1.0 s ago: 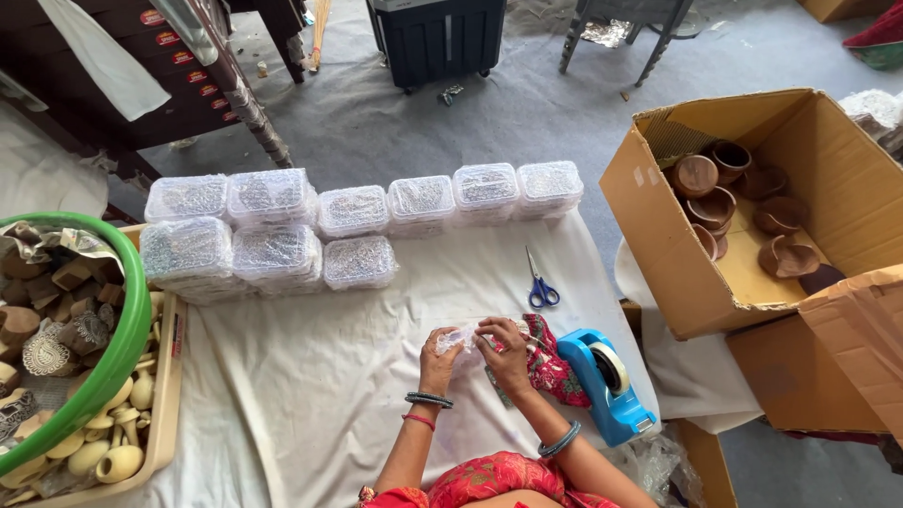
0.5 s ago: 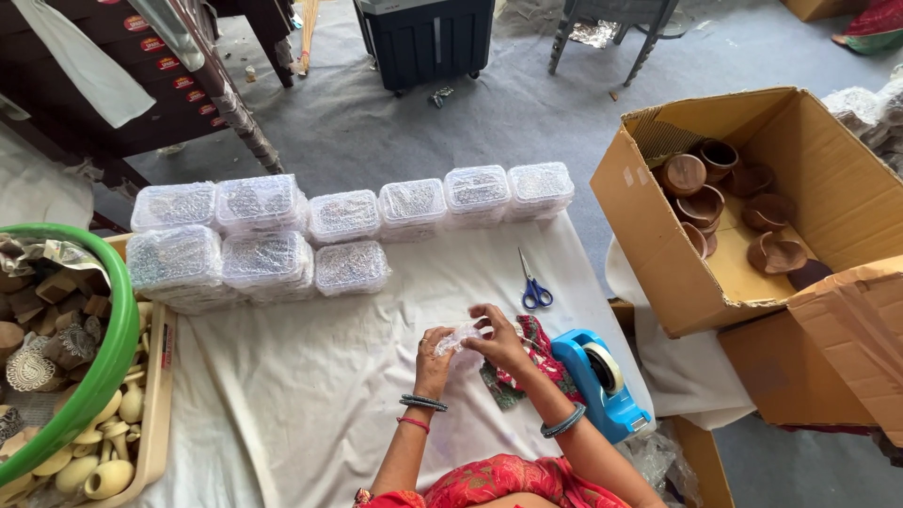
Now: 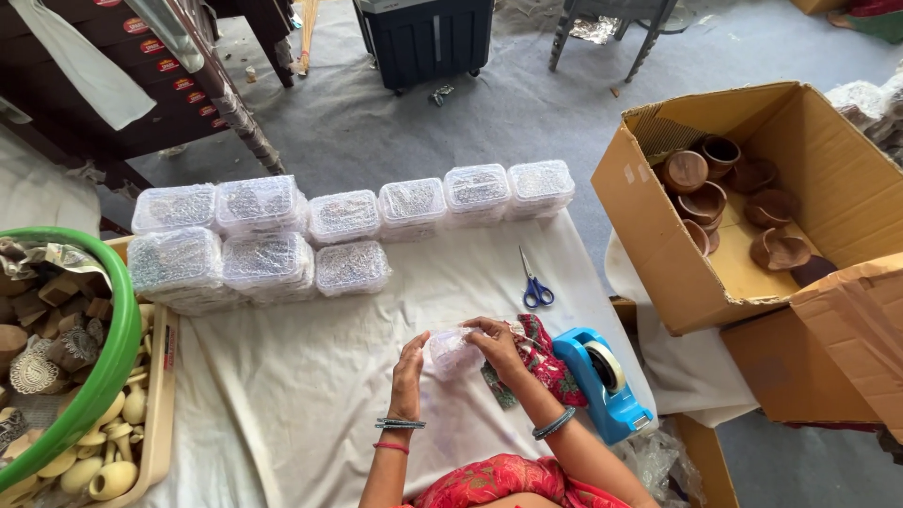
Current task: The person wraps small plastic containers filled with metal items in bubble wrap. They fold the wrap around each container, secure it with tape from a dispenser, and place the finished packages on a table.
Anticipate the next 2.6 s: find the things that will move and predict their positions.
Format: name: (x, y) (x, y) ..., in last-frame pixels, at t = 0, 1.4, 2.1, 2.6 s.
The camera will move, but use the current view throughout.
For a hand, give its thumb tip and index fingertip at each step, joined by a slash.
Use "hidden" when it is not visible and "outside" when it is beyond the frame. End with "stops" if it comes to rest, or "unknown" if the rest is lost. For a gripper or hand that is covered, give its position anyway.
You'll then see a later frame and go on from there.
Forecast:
left hand: (417, 351)/(426, 332) (455, 343)/(452, 331) stops
right hand: (467, 337)/(458, 327) (461, 331)/(458, 320) (460, 335)/(455, 314) (480, 308)/(482, 297)

